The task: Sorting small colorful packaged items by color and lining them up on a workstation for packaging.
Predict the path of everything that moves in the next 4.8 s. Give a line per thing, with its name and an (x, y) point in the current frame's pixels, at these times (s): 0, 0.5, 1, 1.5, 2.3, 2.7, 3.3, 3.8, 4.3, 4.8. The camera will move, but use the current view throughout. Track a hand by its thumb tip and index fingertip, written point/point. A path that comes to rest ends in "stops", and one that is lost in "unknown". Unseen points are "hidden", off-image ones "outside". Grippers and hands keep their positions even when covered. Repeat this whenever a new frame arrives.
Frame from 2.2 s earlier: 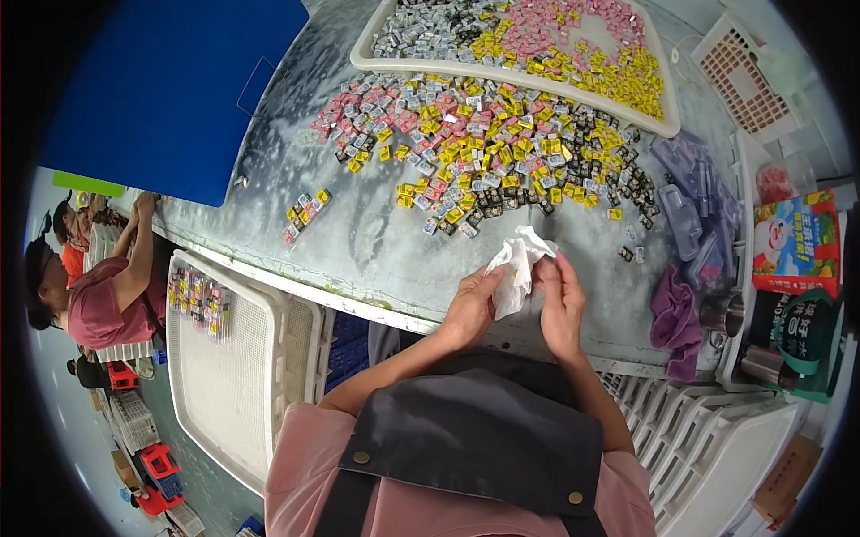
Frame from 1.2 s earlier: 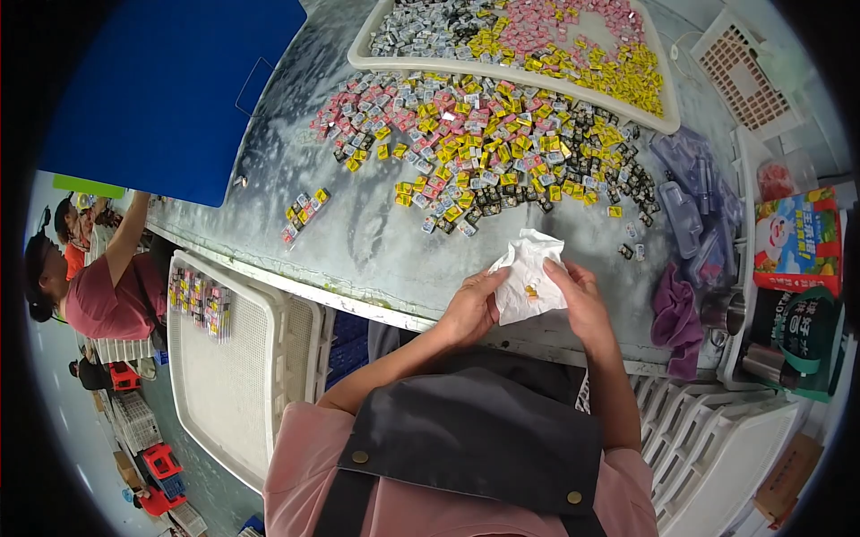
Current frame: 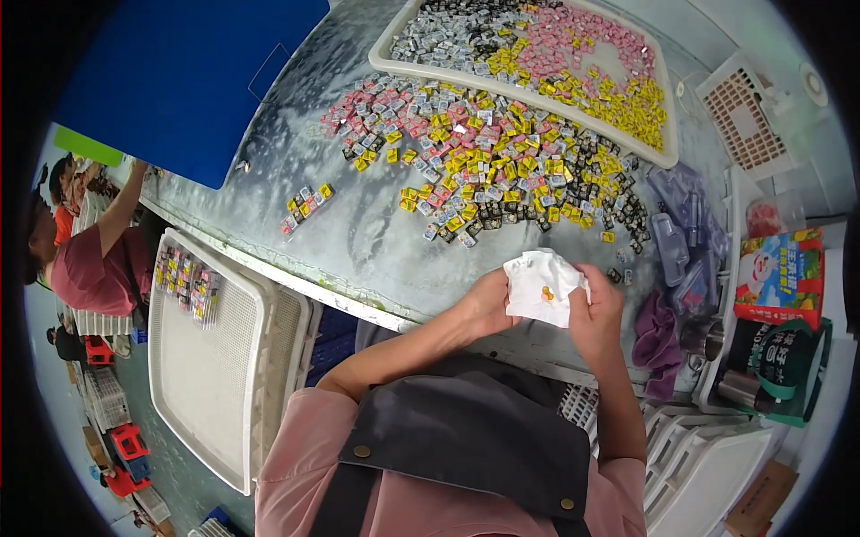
white paper tissue: (544, 287) (566, 296) (521, 437) (515, 400) hidden hidden hidden hidden hidden hidden
small white and amber pills: (547, 293) (506, 309) (444, 289) (453, 304) (464, 318) (490, 318) (611, 363) hidden hidden hidden
stainless steel mug: (701, 337) (701, 337) (701, 337) (701, 337) (701, 337) (701, 337) (704, 335) (718, 336) (736, 337) hidden
left hand: (521, 261)/(549, 266) (526, 266)/(554, 281) (465, 244)/(496, 263) (477, 262)/(507, 282) (495, 275)/(528, 299) (526, 267)/(563, 302) (658, 263)/(712, 348) (808, 381)/(788, 474) (404, 220)/(398, 200) (396, 232)/(390, 214)
right hand: (575, 287)/(568, 268) (599, 323)/(582, 291) (523, 466)/(519, 443) (490, 427)/(496, 403) (467, 378)/(477, 386) (667, 359)/(677, 358) (697, 352)/(688, 353) (705, 363)/(692, 370) (730, 385)/(716, 389) outside/(732, 516)

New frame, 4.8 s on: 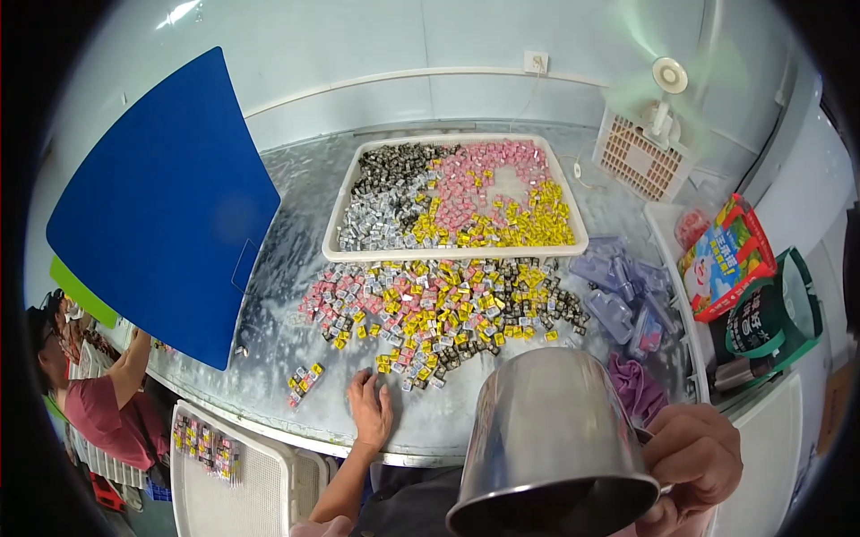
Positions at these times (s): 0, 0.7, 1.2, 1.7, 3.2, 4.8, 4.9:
stainless steel mug: (554, 450) (560, 474) (591, 479) (594, 410) (583, 418) (619, 330) (611, 332)
right hand: (622, 522)/(647, 476) outside/(658, 510) (648, 497)/(662, 466) (651, 414)/(653, 410) (670, 418)/(673, 407) (710, 481)/(742, 412) (710, 470)/(738, 404)

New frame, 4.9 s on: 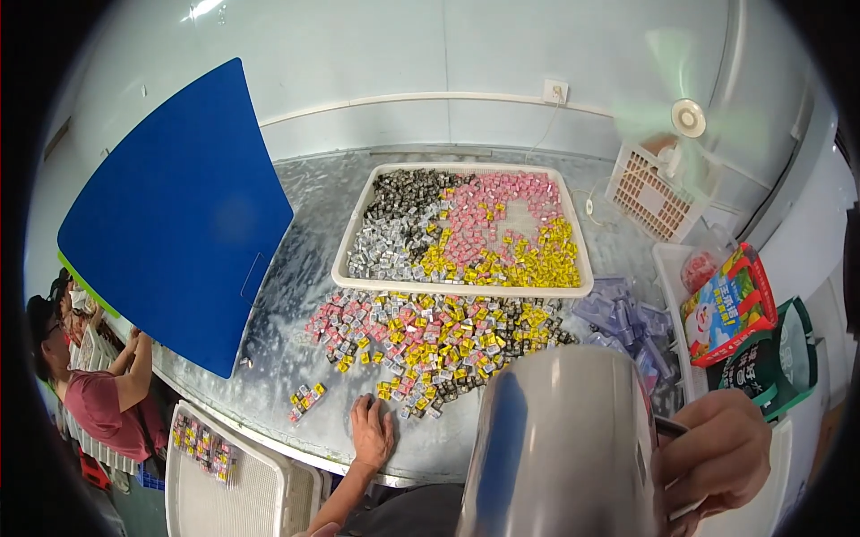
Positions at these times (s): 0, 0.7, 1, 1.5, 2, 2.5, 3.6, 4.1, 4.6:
stainless steel mug: (562, 446) (578, 396) (563, 441) (554, 468) (562, 489) (566, 469) (571, 436) (567, 466) (578, 467)
right hand: outside/(678, 495) (642, 441)/(671, 407) (627, 521)/(667, 464) outside/(659, 506) outside outside/(692, 472) (663, 494)/(687, 442) outside/(665, 523) outside/(672, 525)

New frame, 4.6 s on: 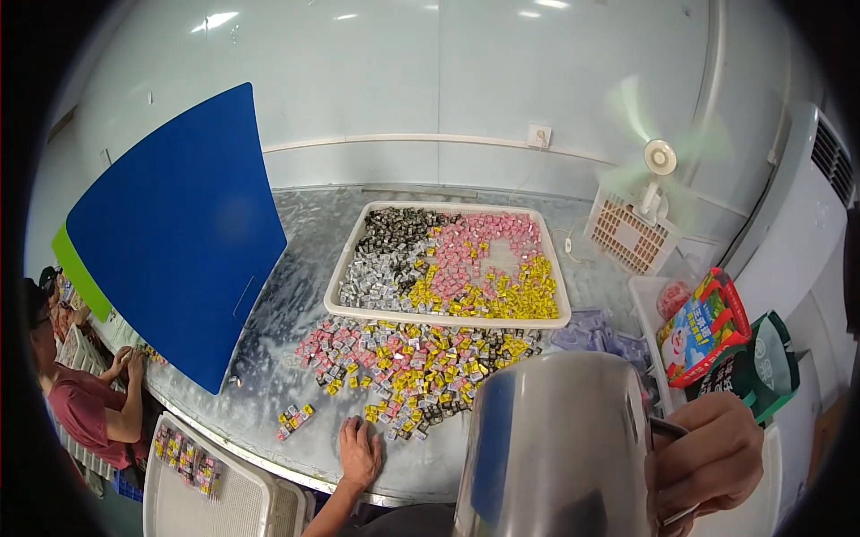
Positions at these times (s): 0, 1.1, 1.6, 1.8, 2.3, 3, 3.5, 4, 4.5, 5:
stainless steel mug: (558, 447) (559, 424) (571, 445) (589, 452) (617, 459) (704, 342) (653, 435) (655, 428) stops
clear pack filled with colorful items: (296, 422) (296, 422) (296, 422) (296, 422) (296, 422) (296, 422) (296, 422) (296, 422) (295, 422) (282, 432)
right hand: (645, 513)/(653, 493) (636, 498)/(659, 452) (648, 527)/(666, 492) outside/(688, 507) outside/(717, 520) (733, 379)/(718, 381) (651, 455)/(642, 456) (598, 454)/(604, 446) (604, 436)/(607, 430) (590, 404)/(593, 395)

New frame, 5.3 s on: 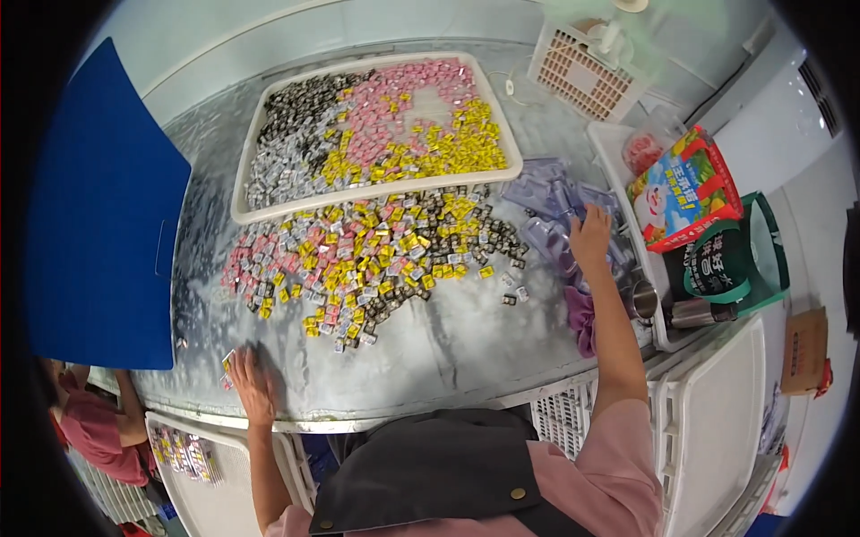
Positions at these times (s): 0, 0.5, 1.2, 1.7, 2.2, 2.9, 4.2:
empty clear plastic case: hidden hidden (542, 239) (542, 240) (542, 239) (405, 375) (398, 366)
left hand: (262, 371)/(250, 351) (329, 391)/(318, 376) (330, 389)/(319, 374) unknown
right hand: (577, 218)/(585, 204) (551, 257)/(558, 243) (549, 266)/(553, 259) (551, 270)/(554, 257) (554, 266)/(555, 256) (434, 373)/(434, 372) (390, 294)/(390, 273)

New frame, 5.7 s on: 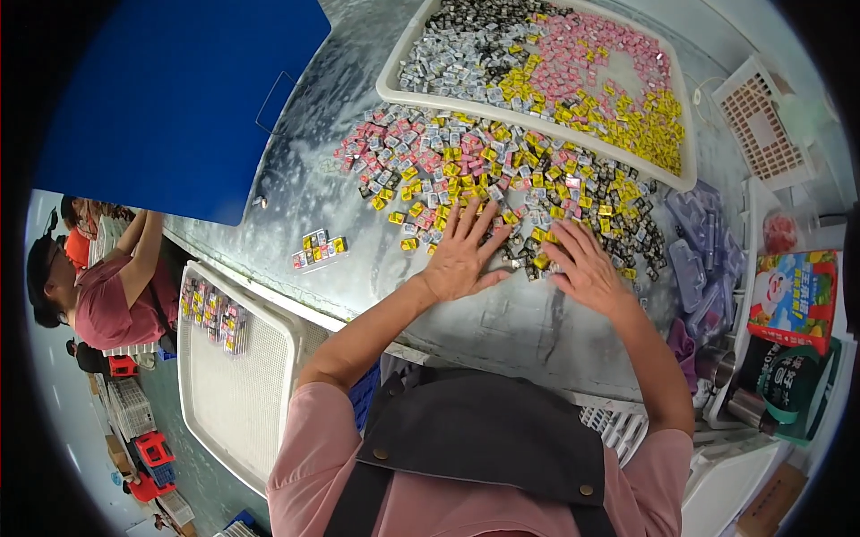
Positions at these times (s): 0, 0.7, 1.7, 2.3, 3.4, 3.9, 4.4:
left hand: (507, 272)/(510, 225) (498, 303)/(509, 271) (535, 251)/(543, 219) (485, 267)/(499, 237) (488, 239)/(497, 220) (500, 264)/(506, 247) (506, 266)/(511, 243)
right hand: (554, 280)/(549, 250) (551, 307)/(554, 286) (542, 260)/(545, 234) (545, 278)/(546, 254) (515, 257)/(520, 234) (535, 267)/(537, 252) (525, 266)/(526, 248)

